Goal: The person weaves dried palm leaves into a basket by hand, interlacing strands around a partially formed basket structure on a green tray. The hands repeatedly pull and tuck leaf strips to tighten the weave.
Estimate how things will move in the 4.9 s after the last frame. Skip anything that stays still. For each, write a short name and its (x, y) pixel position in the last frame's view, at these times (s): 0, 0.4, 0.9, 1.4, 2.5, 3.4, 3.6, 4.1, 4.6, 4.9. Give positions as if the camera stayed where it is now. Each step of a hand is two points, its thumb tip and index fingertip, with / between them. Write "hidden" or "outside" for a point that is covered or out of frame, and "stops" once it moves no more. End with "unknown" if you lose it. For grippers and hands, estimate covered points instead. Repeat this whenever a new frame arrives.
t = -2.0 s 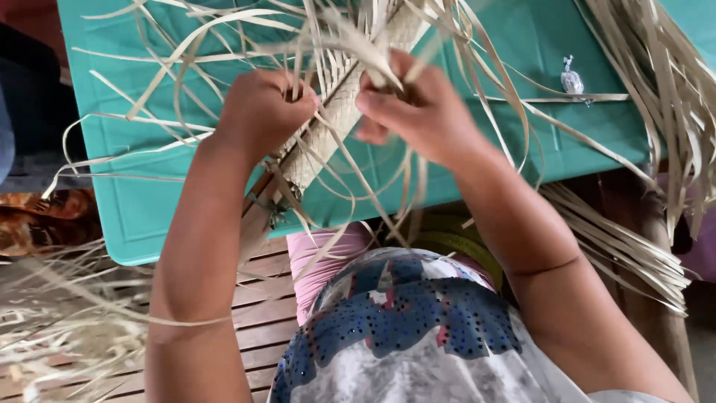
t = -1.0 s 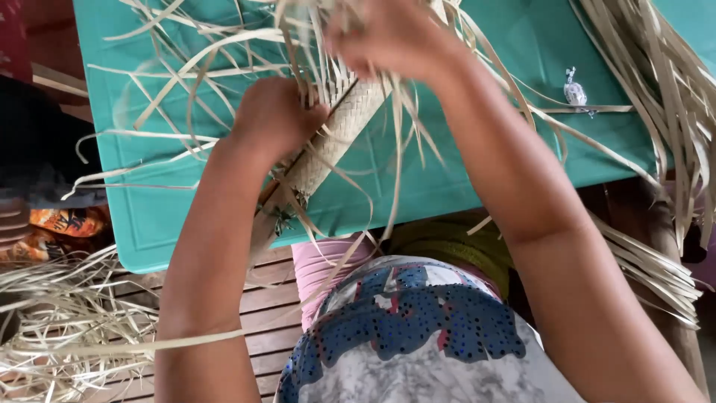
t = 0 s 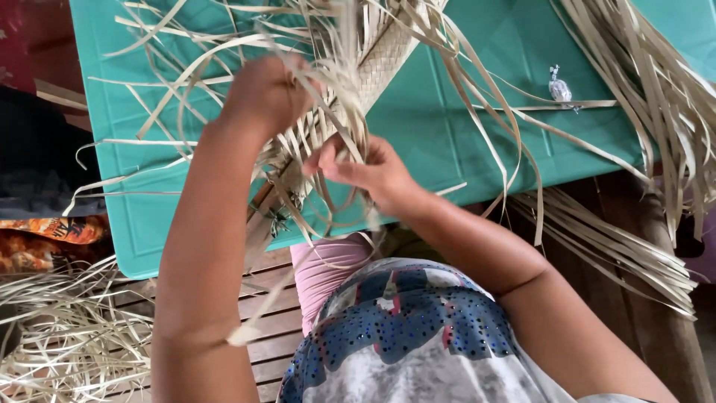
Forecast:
partly woven palm-leaf basket on wooden sticks: (349, 112) (352, 107) (354, 103) (347, 111) (334, 89) (327, 94) (329, 92) (324, 99) (327, 80) (338, 71)
left hand: (311, 78)/(314, 91) outside outside/(137, 10) (320, 210)/(311, 184) (223, 195)/(234, 185) (259, 207)/(262, 193) (259, 207)/(261, 192) (263, 220)/(266, 203) (289, 211)/(291, 202) (308, 134)/(309, 131)
right hand: (325, 168)/(320, 166) (399, 244)/(369, 237) (517, 259)/(498, 273) (379, 125)/(369, 111) (284, 246)/(263, 224) (295, 79)/(299, 91) (297, 81)/(309, 87) (291, 87)/(312, 83) (135, 73)/(187, 98) outside

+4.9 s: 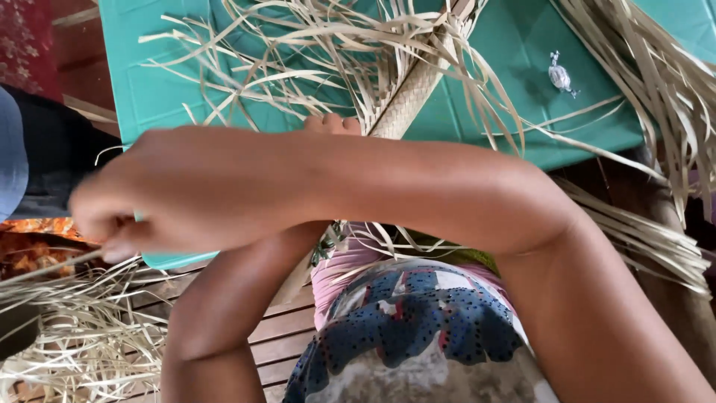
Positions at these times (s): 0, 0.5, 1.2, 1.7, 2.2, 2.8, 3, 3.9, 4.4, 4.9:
left hand: (352, 168)/(352, 165) (318, 163)/(316, 162) (315, 159)/(317, 161) (310, 162)/(300, 178) (315, 156)/(316, 165) (321, 158)/(323, 167) (320, 158)/(321, 158) (324, 154)/(327, 161) (323, 161)/(318, 166) (322, 155)/(323, 156)
right hand: (124, 232)/(122, 225) (343, 112)/(346, 106) (346, 123)/(350, 106) (318, 151)/(325, 142) (334, 187)/(341, 189) (395, 235)/(385, 235) (451, 217)/(434, 238) (340, 175)/(348, 174) (324, 40)/(328, 57) (335, 133)/(351, 141)

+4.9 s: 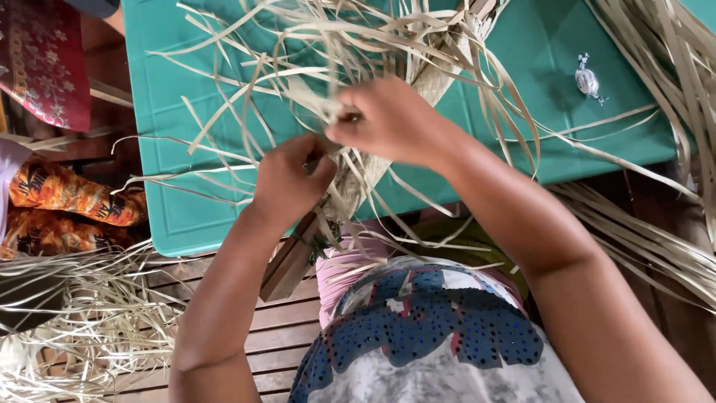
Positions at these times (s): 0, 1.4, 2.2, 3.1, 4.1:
left hand: (324, 157)/(326, 158) (338, 146)/(317, 161) (342, 152)/(326, 154) (344, 143)/(332, 161) (345, 126)/(325, 155)
right hand: (335, 139)/(352, 147) (349, 165)/(356, 160) (346, 127)/(373, 136) (369, 165)/(375, 159) (371, 185)/(376, 180)

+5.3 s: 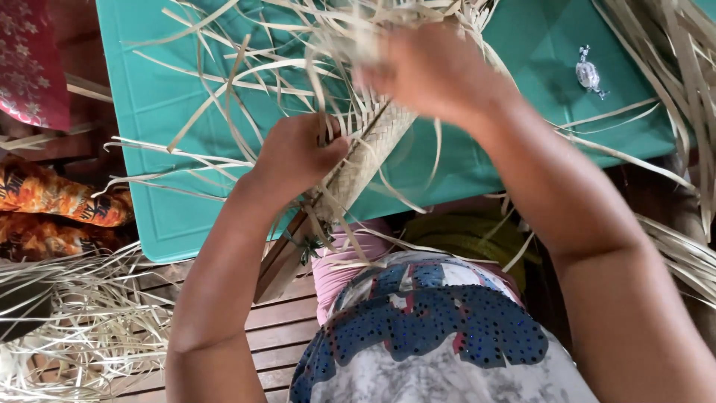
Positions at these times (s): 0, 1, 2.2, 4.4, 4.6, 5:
partly woven palm-leaf basket on wooden sticks: (380, 137) (388, 129) (385, 130) (392, 128) (385, 134) (393, 142)
left hand: (339, 142)/(321, 151) (347, 127)/(330, 149) (350, 136)/(333, 145) (259, 140)/(247, 157) (266, 217)/(255, 216) (138, 254)/(127, 255)
right hand: (369, 91)/(385, 92) (385, 158)/(397, 165) unknown

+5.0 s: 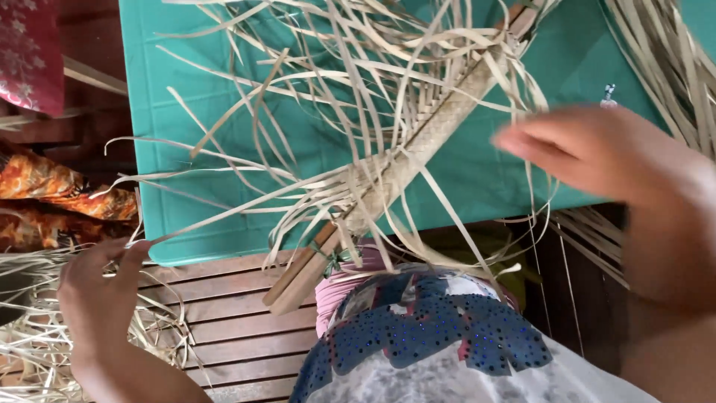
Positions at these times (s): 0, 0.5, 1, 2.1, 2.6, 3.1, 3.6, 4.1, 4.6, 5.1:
partly woven palm-leaf basket on wooden sticks: (414, 151) (395, 162) (400, 154) (429, 143) (472, 138) (429, 147) (426, 144) (423, 144) (429, 141) (432, 148)
left hand: (146, 248)/(133, 249) (176, 287)/(171, 282) (362, 187)/(362, 180) (404, 176)/(407, 162) (427, 141)/(426, 139) (355, 156)/(347, 160) (356, 159)/(355, 164) (353, 159)/(353, 164) (348, 159)/(348, 169) (353, 150)/(353, 155)
right hand: (519, 152)/(499, 150) (374, 127)/(377, 130) (367, 124)/(373, 113) (377, 123)/(409, 119) (225, 214)/(263, 180) (414, 101)/(409, 106) (362, 139)/(362, 129) (376, 141)/(376, 137) (373, 184)/(372, 187) (367, 359)/(357, 349)

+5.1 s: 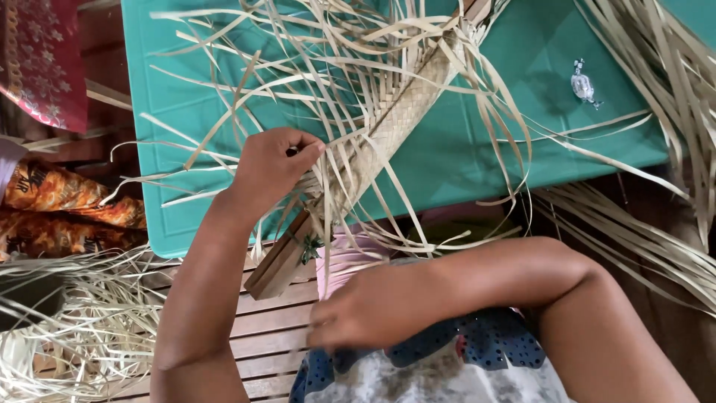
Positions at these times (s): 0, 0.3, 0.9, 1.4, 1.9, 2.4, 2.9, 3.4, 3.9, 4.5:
left hand: (317, 142)/(320, 147) (322, 145)/(323, 151) (326, 147)/(320, 153) (327, 143)/(322, 153) (325, 146)/(321, 151) (324, 145)/(321, 157) (326, 142)/(319, 152) (334, 135)/(326, 151) (335, 146)/(321, 153) (337, 142)/(324, 151)
right hand: (326, 332)/(319, 324) (341, 188)/(356, 177) (363, 130)/(361, 140) (326, 66)/(345, 65) (335, 136)/(352, 140) (341, 174)/(339, 171) (369, 164)/(374, 169) (347, 165)/(376, 170) (350, 101)/(349, 121) (352, 118)/(370, 128)

